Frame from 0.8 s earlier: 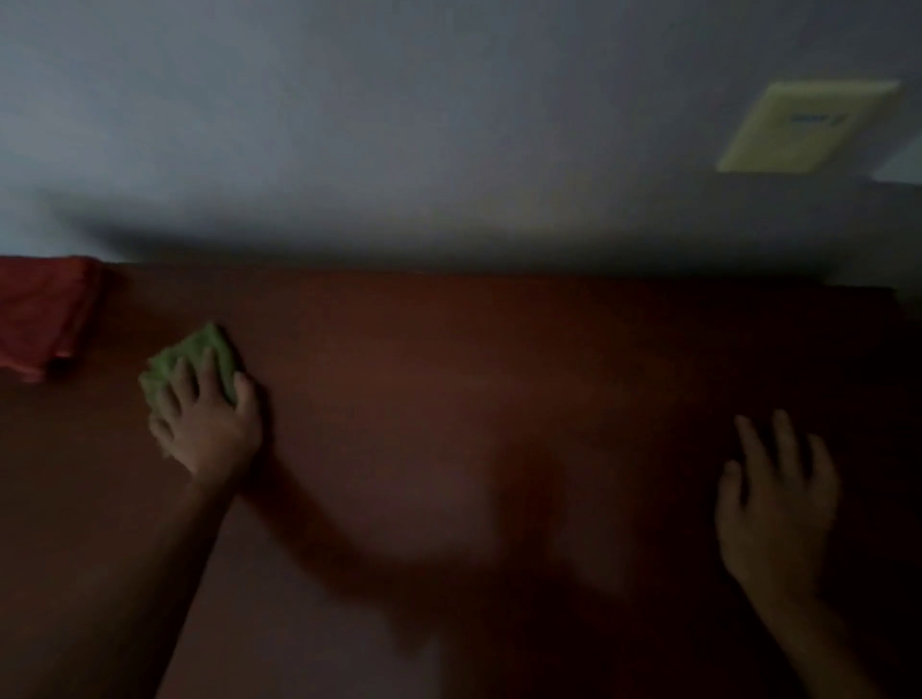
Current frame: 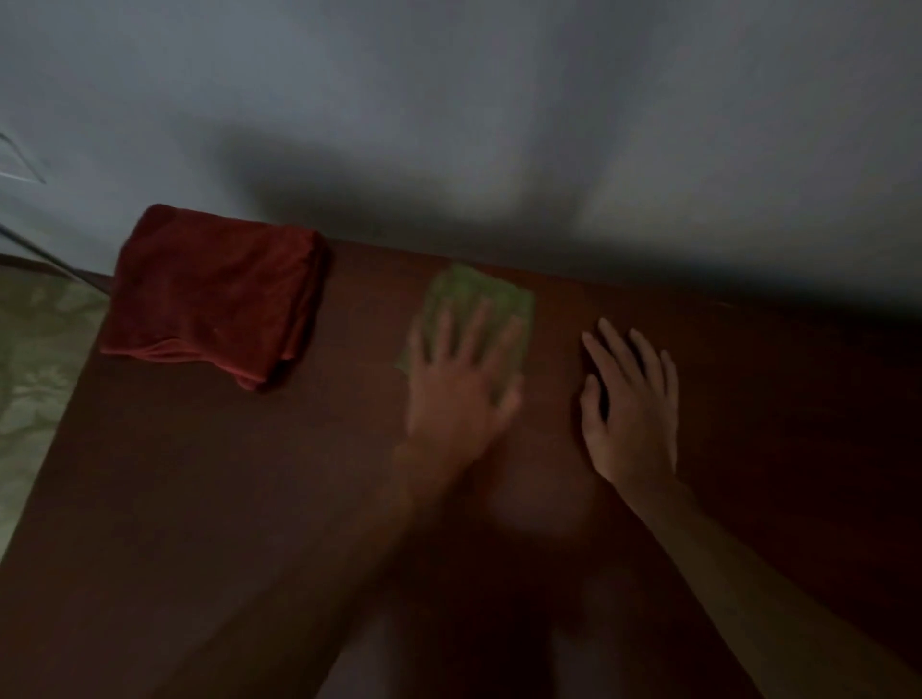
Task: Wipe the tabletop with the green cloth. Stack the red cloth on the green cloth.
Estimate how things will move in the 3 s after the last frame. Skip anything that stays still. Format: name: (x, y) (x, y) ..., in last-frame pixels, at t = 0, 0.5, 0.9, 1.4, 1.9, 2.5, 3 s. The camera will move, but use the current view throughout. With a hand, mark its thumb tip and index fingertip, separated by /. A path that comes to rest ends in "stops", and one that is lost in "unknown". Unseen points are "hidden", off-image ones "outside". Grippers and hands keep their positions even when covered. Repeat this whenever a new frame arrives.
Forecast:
green cloth: (470, 330) (301, 422) (216, 369) (117, 308) (334, 271) (388, 380) (230, 449)
folded red cloth: (216, 293) (216, 293) (210, 292) (452, 222) (402, 221) (299, 237) (239, 284)
left hand: (511, 382)/(509, 323) (340, 466)/(343, 404) unknown
right hand: (592, 377)/(589, 336) (404, 322)/(438, 294) (180, 296)/(273, 221) (440, 198)/(486, 141) (389, 203)/(432, 124) (248, 217)/(308, 142) (238, 286)/(257, 212)

